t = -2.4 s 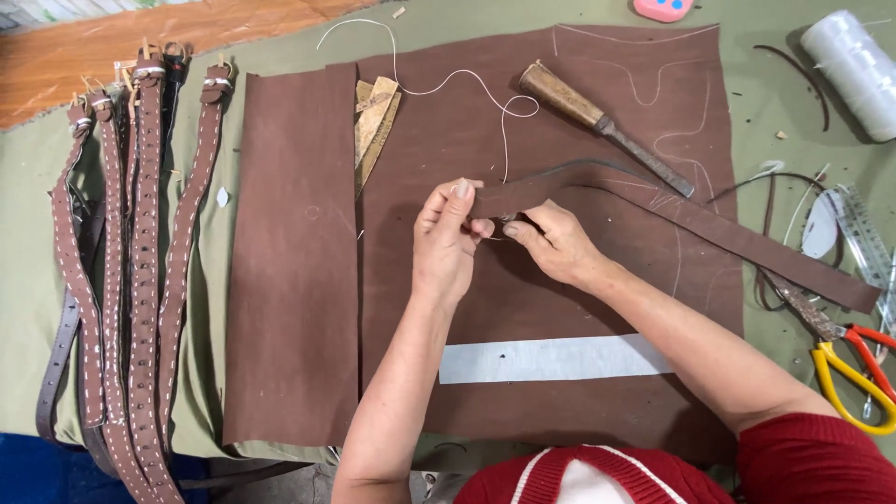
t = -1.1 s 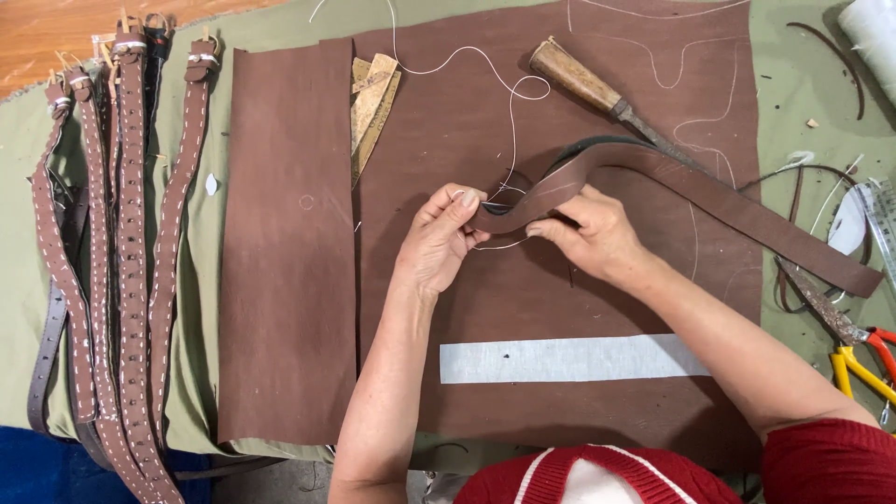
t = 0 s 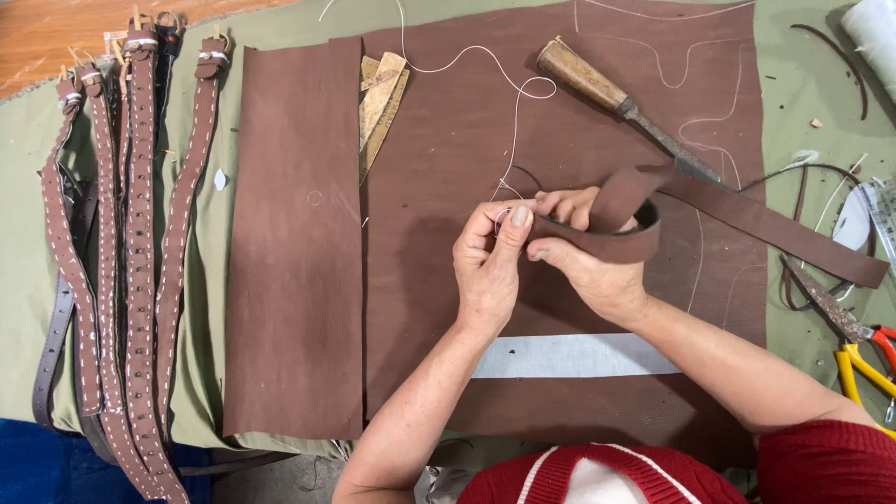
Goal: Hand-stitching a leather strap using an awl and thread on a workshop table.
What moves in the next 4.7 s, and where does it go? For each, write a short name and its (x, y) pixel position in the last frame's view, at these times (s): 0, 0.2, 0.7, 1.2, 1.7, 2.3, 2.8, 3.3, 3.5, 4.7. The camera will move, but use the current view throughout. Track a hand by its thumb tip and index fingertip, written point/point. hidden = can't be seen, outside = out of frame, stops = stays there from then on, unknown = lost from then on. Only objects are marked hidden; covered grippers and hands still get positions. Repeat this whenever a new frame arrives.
long unstitched brown leather strap: (675, 182) (674, 182) (659, 178) (659, 169) (664, 173) (674, 179) (677, 177) (682, 176) (682, 177) (672, 172)
long white stitching thread: (518, 95) (518, 94) (517, 91) (521, 87) (525, 90) (526, 93) (532, 89) (533, 87) (534, 88) (526, 87)
left hand: (523, 206)/(531, 210) (519, 207)/(529, 204) (524, 212)/(543, 228) (527, 208)/(544, 233) (515, 203)/(532, 213) (377, 166)/(371, 156) (559, 227)/(543, 214) (537, 213)/(540, 199) (534, 207)/(551, 199) (467, 182)/(479, 173)
right hand: (525, 243)/(565, 241) (532, 238)/(557, 230) (555, 192)/(518, 203) (557, 185)/(519, 200) (572, 180)/(528, 188) (575, 175)/(529, 184) (561, 181)/(522, 184) (556, 203)/(540, 179) (558, 201)/(535, 196) (528, 237)/(518, 244)

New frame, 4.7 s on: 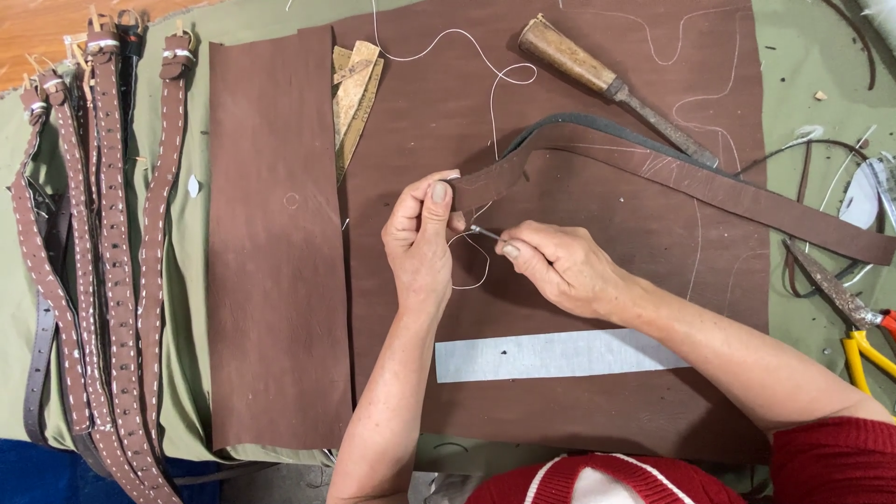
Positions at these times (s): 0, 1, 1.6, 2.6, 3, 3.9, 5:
wooden-handled stitching awl: (498, 238) (512, 225) (515, 223) (517, 220) (524, 228) (524, 233) (535, 249)
left hand: (441, 186)/(453, 175) (448, 198)/(473, 184) (484, 204)/(476, 181) (482, 203)/(479, 185) (473, 197)/(471, 177) (474, 197)/(466, 179) (478, 200)/(472, 188)
right hand: (509, 240)/(499, 247) (520, 229)/(493, 225) (513, 230)/(494, 209) (516, 233)/(502, 211) (523, 229)/(497, 219) (524, 237)/(500, 211) (526, 230)/(502, 212)

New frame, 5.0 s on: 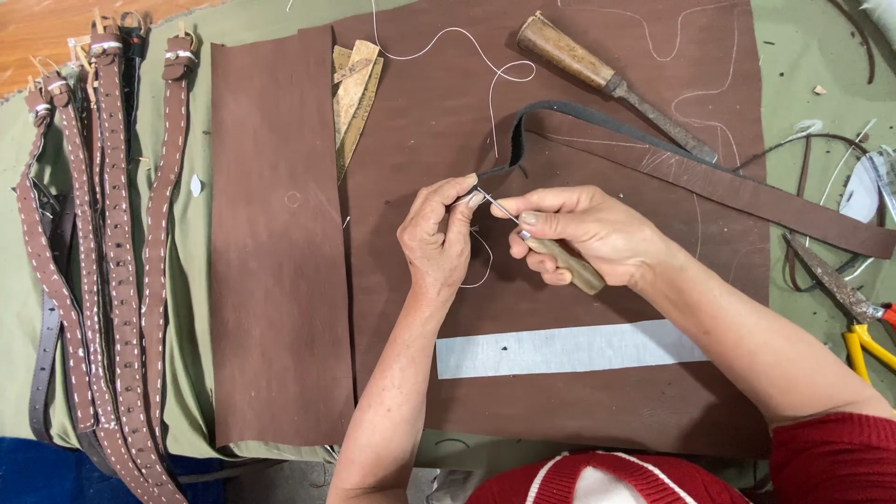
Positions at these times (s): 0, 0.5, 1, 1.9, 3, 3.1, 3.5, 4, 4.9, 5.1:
wooden-handled stitching awl: (535, 241) (513, 221) (518, 214) (515, 229) (521, 232) (525, 226) (517, 228) (520, 237) hidden hidden
left hand: (477, 194)/(471, 181) (475, 191)/(463, 181) (458, 185)/(451, 180) (463, 191)/(458, 182) (470, 195)/(464, 186) (471, 196)/(465, 186) (466, 196)/(454, 184) (497, 224)/(508, 226) (516, 265)/(505, 257) (520, 254)/(512, 265)
right hand: (525, 222)/(501, 205) (503, 228)/(489, 196) (526, 231)/(516, 228) (513, 228)/(517, 235) (518, 224)/(524, 236) (514, 239)/(523, 221) (506, 242)/(512, 218) (531, 213)/(506, 226) (533, 197)/(538, 254) (526, 201)/(520, 261)

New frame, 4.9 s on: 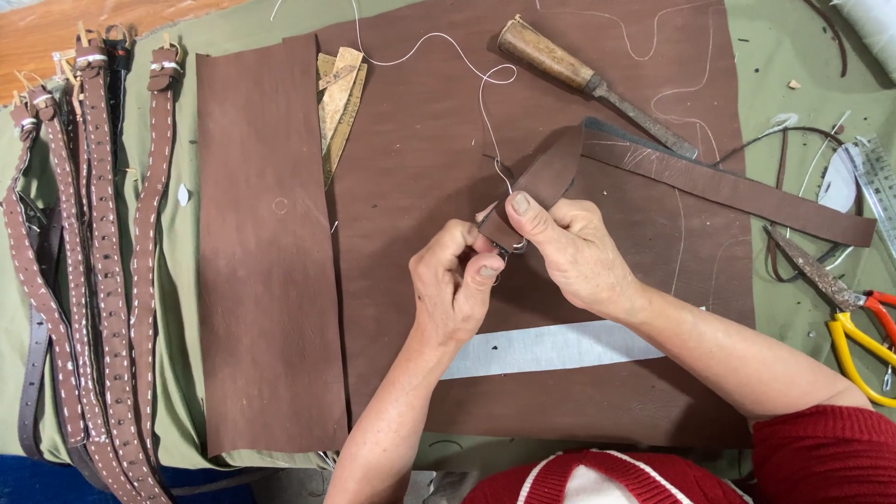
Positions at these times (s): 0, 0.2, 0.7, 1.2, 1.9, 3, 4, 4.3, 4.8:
long unstitched brown leather strap: (655, 164) (654, 164) (655, 163) (653, 161) (647, 164) (680, 152) (667, 154) stops
long white stitching thread: (483, 81) (483, 81) (484, 79) (483, 78) (483, 80) (487, 60) (481, 66) stops
left hand: (500, 263)/(491, 256) (504, 252)/(498, 263) (487, 237)/(513, 265) (495, 245)/(517, 266) (504, 246)/(523, 267) (521, 145)/(537, 183) (508, 160)/(518, 187) (509, 158)/(518, 187) (513, 170)/(516, 198)
right hand: (515, 195)/(523, 251) (507, 199)/(505, 259) (502, 199)/(502, 270) (505, 199)/(504, 269) (514, 202)/(511, 262) (539, 77)/(516, 145) (514, 108)/(500, 157) (530, 125)/(516, 163) (524, 110)/(500, 154)

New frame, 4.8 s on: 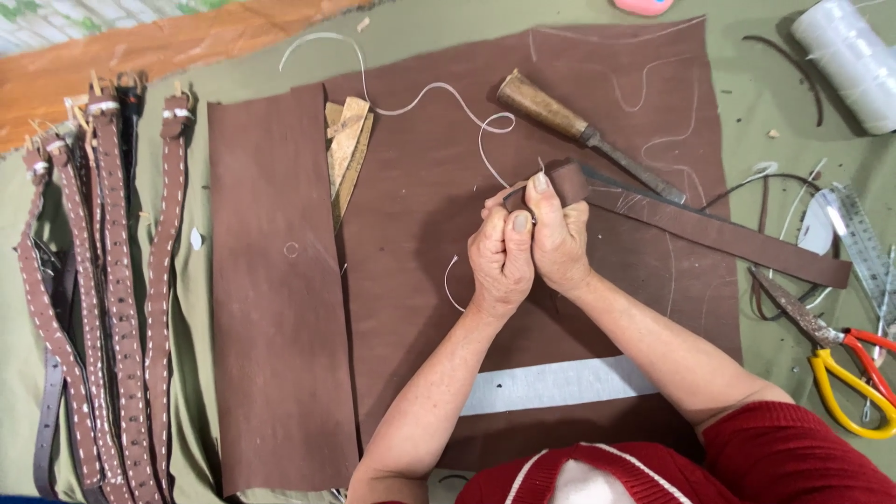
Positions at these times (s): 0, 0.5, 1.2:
long unstitched brown leather strap: (658, 214) (663, 217) (671, 230)
left hand: (513, 217)/(516, 241) (518, 213)/(518, 239) (525, 211)/(495, 203)

